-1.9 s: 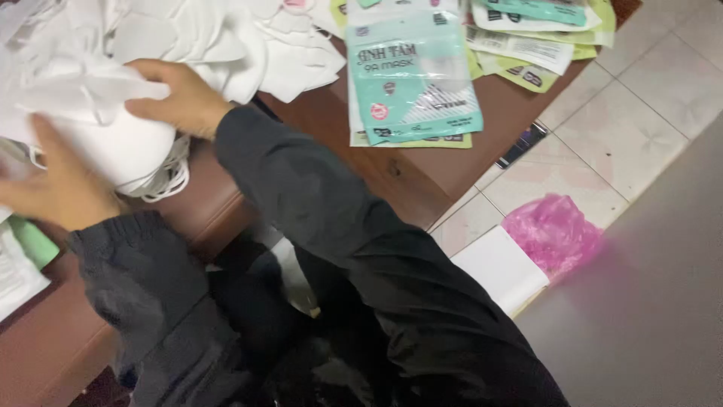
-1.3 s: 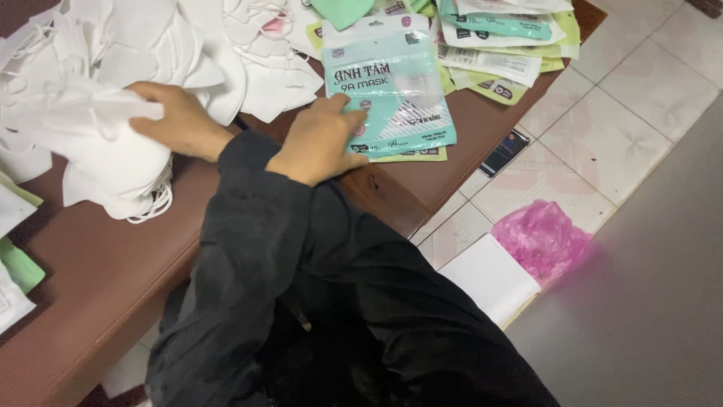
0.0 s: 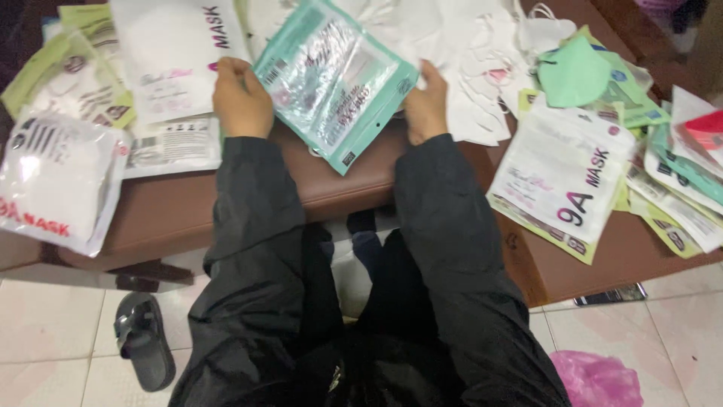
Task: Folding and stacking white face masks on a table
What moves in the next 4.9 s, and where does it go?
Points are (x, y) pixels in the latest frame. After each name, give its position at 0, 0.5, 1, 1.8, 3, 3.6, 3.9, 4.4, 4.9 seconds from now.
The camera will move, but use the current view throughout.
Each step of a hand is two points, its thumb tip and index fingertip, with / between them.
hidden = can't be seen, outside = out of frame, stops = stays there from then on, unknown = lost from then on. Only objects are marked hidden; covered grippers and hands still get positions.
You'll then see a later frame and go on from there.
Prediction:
teal mask package: (334, 84) (305, 118) (312, 119) (285, 114) (321, 88) (332, 62) (302, 53) (227, 50) (74, 78)
bundle of white face masks: hidden (421, 37) (412, 45) (372, 108) hidden (306, 133) stops
left hand: (244, 76)/(247, 71) (362, 151)/(349, 127) (354, 146)/(343, 132) (334, 111)/(331, 120) (354, 95)/(350, 64) (290, 50)/(219, 58) (296, 68)/(286, 54) (199, 58)/(113, 73) (197, 72)/(157, 51)
right hand: (390, 78)/(403, 54) (452, 50)/(483, 38) (438, 57)/(450, 42) (396, 98)/(397, 77) (355, 122)/(358, 115) (380, 71)/(391, 46) (401, 58)/(406, 52) (307, 76)/(314, 48) (242, 56)/(243, 37)

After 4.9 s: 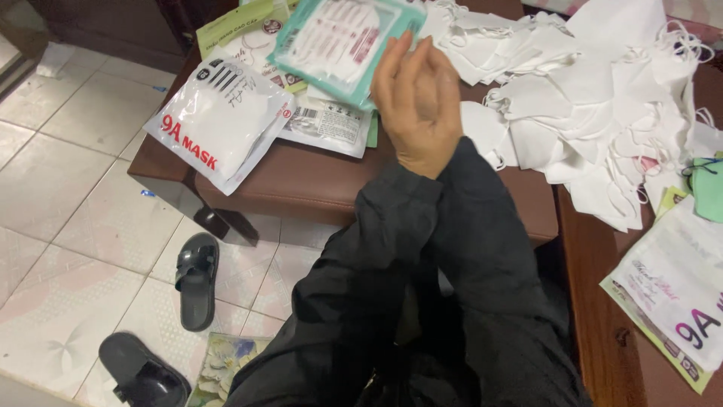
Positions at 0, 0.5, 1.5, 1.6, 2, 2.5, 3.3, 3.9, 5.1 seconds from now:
teal mask package: (345, 43) (291, 321) (291, 321) (291, 321) (291, 321) (267, 323) (276, 323) (278, 318) (338, 52)
white 9A mask package with purple lettering: (366, 48) (366, 48) (366, 48) (366, 48) (366, 48) (370, 49) (458, 58) (432, 70) (435, 73)
bundle of white face masks: (486, 133) (458, 133) (460, 134) (461, 133) (469, 151) stops
left hand: (441, 69)/(426, 43) (409, 74)/(413, 70) (273, 150)/(243, 128) (286, 155)/(237, 124) (194, 288)/(161, 323) (263, 319)/(213, 328) (257, 321)/(229, 326) (270, 313)/(245, 327) (319, 47)/(268, 15)
right hand: (432, 64)/(438, 49) (465, 139)/(490, 117) (467, 146)/(481, 132) (467, 146)/(481, 133) (464, 143)/(478, 131) (404, 79)/(426, 88) (502, 95)/(499, 93) (464, 97)/(480, 97) (484, 144)/(495, 133)

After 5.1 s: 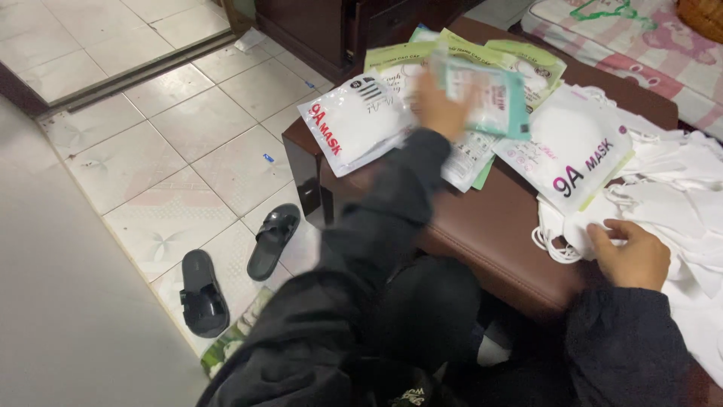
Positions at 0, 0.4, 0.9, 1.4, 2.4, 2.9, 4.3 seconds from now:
stack of folded white face masks: hidden hidden hidden hidden (604, 227) (604, 223) (622, 224)
left hand: (474, 85)/(443, 48) (633, 216)/(638, 202) (560, 158)/(564, 155) (588, 185)/(589, 186) (591, 199)/(582, 212) (582, 197)/(592, 189) (600, 194)/(603, 183)
right hand: (593, 228)/(608, 223) (606, 239)/(607, 228) (693, 232)/(691, 233) (594, 228)/(633, 220) (632, 227)/(668, 225) (627, 238)/(639, 239) (670, 225)/(686, 223)

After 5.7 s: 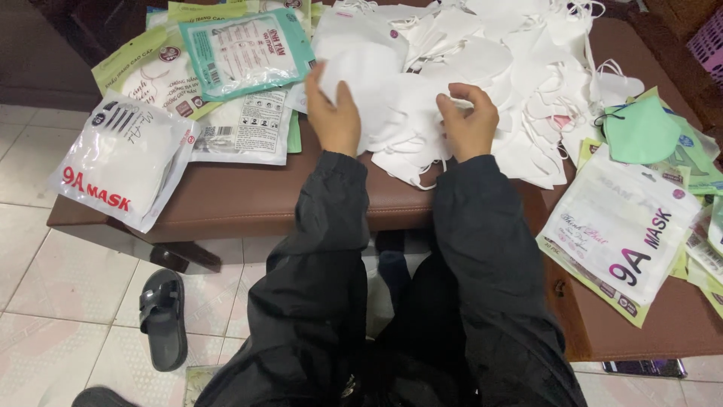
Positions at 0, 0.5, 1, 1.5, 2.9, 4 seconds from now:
stack of folded white face masks: (356, 85) (344, 79) (345, 72) (376, 97) (339, 78) (384, 99)
left hand: (338, 85)/(322, 62) (331, 83)/(340, 67) (353, 62)/(353, 68) (360, 85)/(363, 85) (337, 79)/(338, 64) (359, 94)/(354, 60)
right hand: (441, 97)/(447, 90) (429, 112)/(431, 107) (461, 81)/(462, 72) (428, 87)/(431, 81) (421, 127)/(417, 118) (419, 92)/(419, 94)

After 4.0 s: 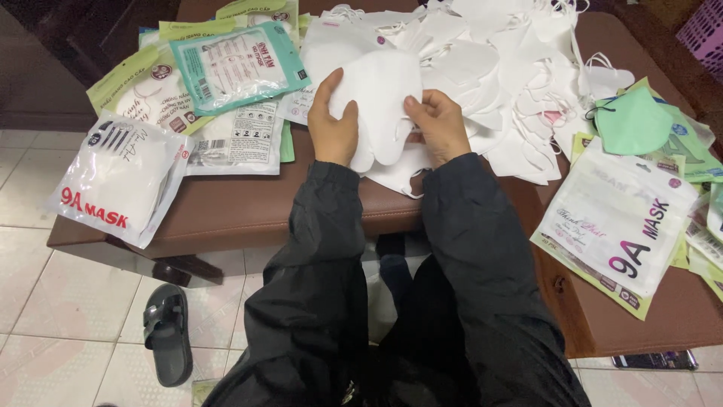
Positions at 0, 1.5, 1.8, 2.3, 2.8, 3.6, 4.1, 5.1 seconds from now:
stack of folded white face masks: (373, 107) (359, 108) (343, 87) (345, 89) (352, 97) (370, 108) (369, 104) (354, 94)
white face mask: hidden hidden hidden hidden hidden (442, 76) (444, 83) (426, 53)
left hand: (348, 104)/(341, 71) (336, 95)/(330, 76) (318, 93)/(326, 78) (326, 94)/(330, 77) (338, 71)/(329, 116) (349, 103)/(358, 93) (349, 103)/(356, 91) (337, 97)/(345, 83)
right hand: (407, 98)/(408, 100) (423, 93)/(440, 77) (411, 112)/(409, 116) (434, 114)/(439, 109) (439, 82)/(441, 81) (443, 111)/(465, 92) (442, 104)/(452, 92) (453, 104)/(466, 53)

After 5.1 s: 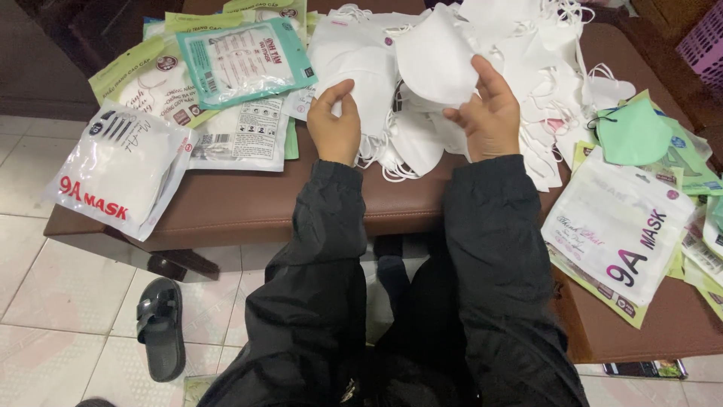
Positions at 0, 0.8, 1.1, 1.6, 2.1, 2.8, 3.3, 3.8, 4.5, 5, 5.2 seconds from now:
stack of folded white face masks: (361, 96) (358, 88) (389, 109) (360, 91) (356, 92) (382, 117) (388, 117) (369, 96) (370, 102) (364, 97) (364, 98)
white face mask: (436, 59) (447, 79) (400, 106) (362, 91) (358, 92) hidden hidden hidden hidden hidden hidden
white face mask: (416, 142) (416, 142) (411, 142) (405, 141) (429, 114) (400, 100) (419, 88) (371, 92) (372, 98) (366, 94) (367, 94)
left hand: (345, 98)/(353, 84) (350, 79)/(354, 76) (386, 85)/(379, 85) (334, 94)/(344, 80) (332, 92)/(340, 76) (376, 104)/(374, 101) (391, 95)/(378, 91) (337, 91)/(334, 68) (344, 93)/(350, 81) (338, 92)/(337, 73) (336, 90)/(340, 78)
right hand: (461, 110)/(475, 60) (472, 79)/(470, 78) (425, 96)/(424, 103) (411, 172)/(405, 126) (459, 100)/(458, 98) (435, 85)/(451, 77) (436, 90)/(443, 90) (408, 156)/(415, 125) (470, 94)/(465, 72) (419, 128)/(423, 112) (404, 145)/(427, 121)

